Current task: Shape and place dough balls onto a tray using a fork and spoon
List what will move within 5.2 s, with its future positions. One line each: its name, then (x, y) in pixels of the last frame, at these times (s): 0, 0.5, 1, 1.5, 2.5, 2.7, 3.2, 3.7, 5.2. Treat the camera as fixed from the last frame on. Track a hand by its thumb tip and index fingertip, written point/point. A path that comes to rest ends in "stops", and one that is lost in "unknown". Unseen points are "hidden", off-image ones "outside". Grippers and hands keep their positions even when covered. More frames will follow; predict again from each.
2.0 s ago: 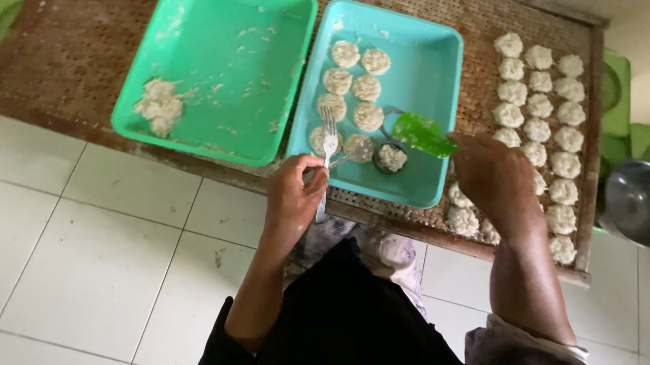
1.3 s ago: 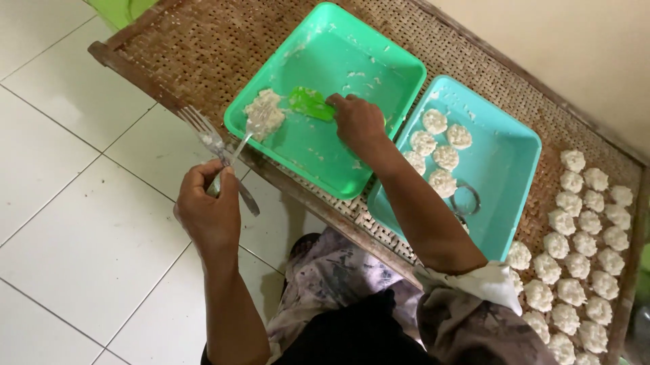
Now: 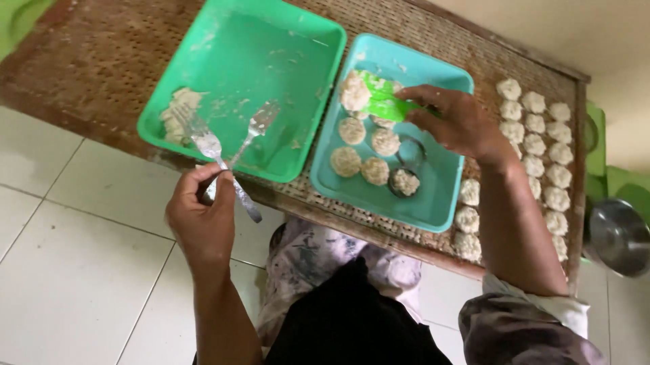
green plastic spatula: (391, 102) (457, 160) (451, 158) (458, 155) (274, 144) stops
metal fork with wide handle: (217, 160) (396, 156) (412, 152) (411, 154) (234, 148) (325, 152) (414, 169) (488, 206) (461, 198)
metal fork: (241, 151) (404, 160) (415, 158) (412, 161) (257, 133) (347, 140) (436, 170) (410, 197) (399, 187)
small lump of white dough: (354, 94) (431, 153) (429, 155) (433, 158) (427, 158) stops
left hand: (225, 178)/(221, 172) (390, 166)/(390, 160) (405, 162)/(405, 157) (405, 165)/(404, 160) (247, 163)/(240, 152) (334, 164)/(329, 154) (421, 185)/(417, 174) (400, 203)/(403, 196) (389, 194)/(391, 189)
right hand: (412, 114)/(401, 94) (487, 163)/(472, 157) (495, 162)/(473, 156) (498, 159)/(483, 157) (304, 157)/(296, 136) (360, 192)/(348, 176) (436, 201)/(437, 197) (528, 232)/(525, 229) (477, 214)/(470, 206)

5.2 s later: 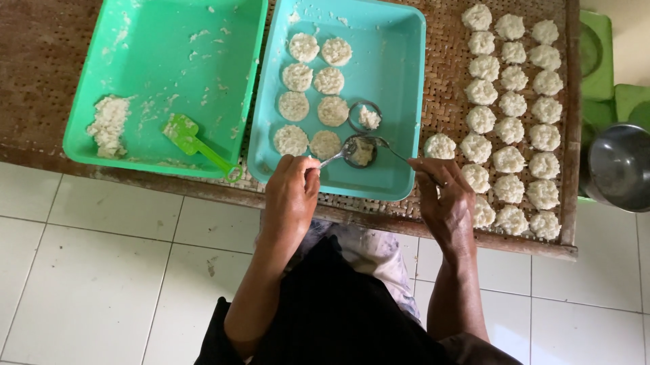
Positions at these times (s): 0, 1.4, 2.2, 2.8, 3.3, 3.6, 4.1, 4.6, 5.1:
metal fork: (327, 161) (330, 172) (321, 172) (314, 167) (303, 169) (306, 170) (334, 172) (328, 173) (314, 168)
left hand: (317, 171)/(317, 166) (319, 181)/(319, 175) (307, 182)/(308, 176) (305, 177)/(305, 171) (294, 180)/(294, 174) (298, 181)/(298, 174) (321, 183)/(322, 178) (311, 183)/(312, 179) (302, 176)/(304, 173)
right hand: (421, 171)/(412, 163) (433, 169)/(423, 166) (427, 168)/(418, 166) (415, 164)/(408, 162) (421, 152)/(412, 153) (424, 154)/(414, 156) (434, 153)/(426, 156) stops

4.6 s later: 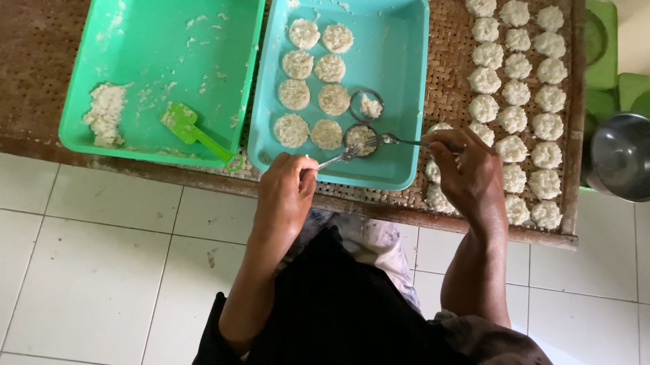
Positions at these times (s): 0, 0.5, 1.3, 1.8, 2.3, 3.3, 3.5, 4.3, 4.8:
metal fork with wide handle: (410, 142) (407, 142) (423, 110) (423, 97) (417, 99) (420, 111) (425, 105) (424, 92) (410, 101)
metal fork: (329, 162) (316, 156) (332, 124) (338, 106) (342, 107) (344, 119) (346, 118) (335, 114) (318, 114)
left hand: (312, 172)/(314, 168) (303, 165)/(305, 161) (317, 135)/(317, 130) (329, 114)/(329, 111) (334, 116)/(332, 112) (332, 127)/(332, 123) (335, 125)/(336, 120) (324, 122)/(324, 119) (309, 124)/(309, 117)
right hand: (434, 141)/(426, 142) (434, 144)/(425, 142) (453, 111)/(443, 109) (449, 100)/(438, 98) (437, 95)/(429, 99) (441, 106)/(433, 109) (447, 104)/(441, 104) (444, 95)/(436, 90) (428, 100)/(419, 99)

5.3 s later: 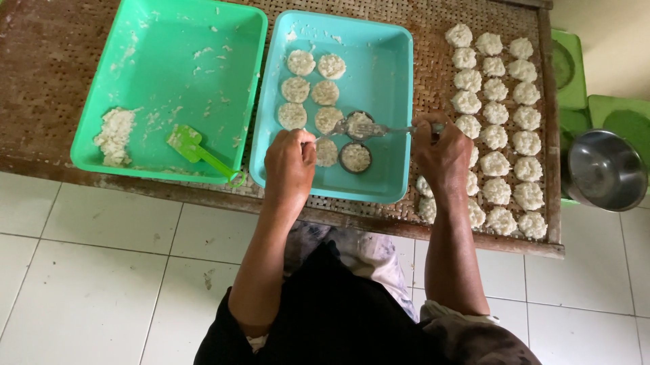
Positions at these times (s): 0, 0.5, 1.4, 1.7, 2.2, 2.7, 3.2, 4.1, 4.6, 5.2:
metal fork with wide handle: (399, 130) (404, 126) (400, 123) (397, 123) (404, 133) (407, 130) (400, 129) (412, 121) (405, 130) (404, 107)
metal fork: (321, 137) (332, 133) (333, 129) (335, 130) (346, 141) (337, 140) (329, 137) (340, 132) (337, 138) (332, 132)
left hand: (311, 148)/(311, 142) (324, 142)/(324, 138) (323, 139)/(322, 137) (327, 140)/(325, 137) (337, 147)/(336, 145) (324, 148)/(326, 147) (316, 147)/(317, 143) (329, 138)/(329, 139) (325, 147)/(325, 144) (321, 145)/(321, 138)
right hand: (424, 128)/(416, 128) (428, 126)/(418, 123) (421, 121)/(414, 120) (418, 121)/(411, 121) (422, 128)/(416, 133) (426, 127)/(423, 129) (423, 127)/(415, 126) (431, 118)/(425, 121) (425, 127)/(419, 130) (437, 122)/(427, 118)

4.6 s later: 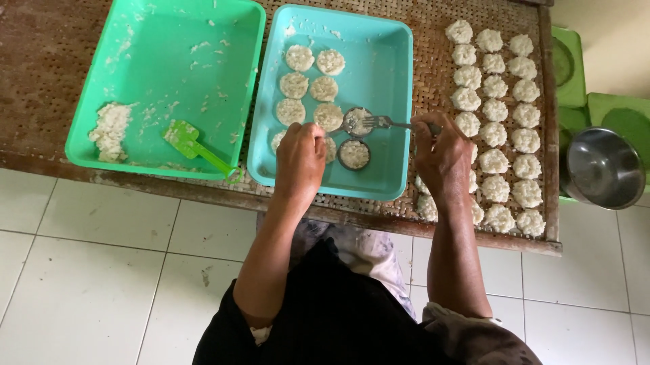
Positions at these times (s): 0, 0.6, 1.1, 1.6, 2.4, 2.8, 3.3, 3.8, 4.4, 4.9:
metal fork with wide handle: (402, 125) (402, 102) (331, 122) (269, 135) (274, 139) (275, 137) stops
metal fork: (333, 132) (328, 126) (300, 128) (296, 121) (295, 134) (293, 132) (300, 128) stops
metal ring mold: (354, 154) (354, 154) (354, 154) (350, 148) (349, 152) (352, 152) (349, 154) (347, 152) (365, 86) (349, 89)
left hand: (321, 142)/(321, 139) (318, 139)/(318, 132) (313, 140)/(311, 143) (281, 143)/(277, 143) (284, 150)/(281, 146) (287, 145)/(283, 141) stops
right hand: (422, 122)/(416, 125) (434, 116)/(425, 113) (322, 168)/(313, 165) (344, 161)/(358, 135) (340, 164)/(360, 139) (340, 163)/(355, 134) (332, 170)/(347, 140) (341, 172)/(346, 137) (374, 99)/(374, 90) (362, 92)/(358, 93)

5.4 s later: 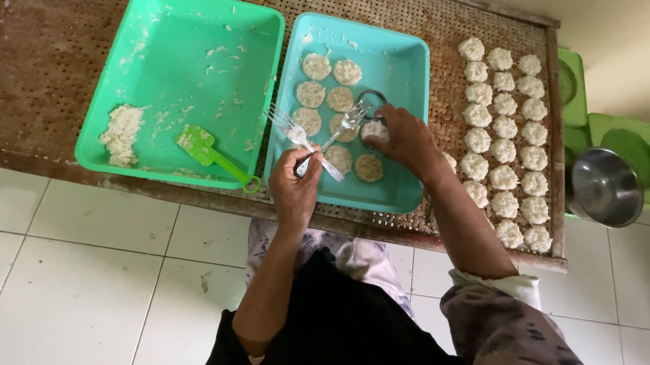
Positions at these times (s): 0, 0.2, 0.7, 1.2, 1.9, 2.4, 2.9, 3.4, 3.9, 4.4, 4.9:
green plastic spatula: (213, 155) (213, 155) (213, 155) (213, 155) (213, 155) (213, 155) (213, 155) (213, 155) (213, 155) (213, 155) (178, 156)
metal fork with wide handle: (308, 145) (309, 146) (308, 146) (310, 147) (310, 146) (309, 146) (309, 147) (307, 150) (309, 147) (96, 190) (30, 209)
metal fork: (331, 140) (333, 140) (332, 140) (334, 142) (334, 142) (333, 142) (333, 141) (333, 141) (335, 138) (131, 166) (44, 176)
metal ring mold: (375, 134) (374, 134) (372, 135) (373, 135) (372, 137) (372, 135) (372, 136) (390, 74) (377, 80) stops
left hand: (320, 153)/(314, 152) (321, 154)/(315, 153) (319, 153)/(314, 151) (320, 156)/(315, 154) (321, 156)/(317, 153) (321, 156)/(315, 153) (320, 156)/(316, 154) (320, 161)/(314, 156) (322, 159)/(315, 155) (130, 193)/(120, 197) (52, 205)/(51, 206)
right hand: (366, 139)/(378, 117) (360, 146)/(374, 119) (359, 148)/(374, 116) (364, 142)/(378, 112) (387, 132)/(383, 115) (357, 146)/(375, 116) (366, 140)/(373, 108) (409, 63)/(404, 58) (389, 67)/(390, 70) (246, 146)/(239, 130) (205, 163)/(181, 136)

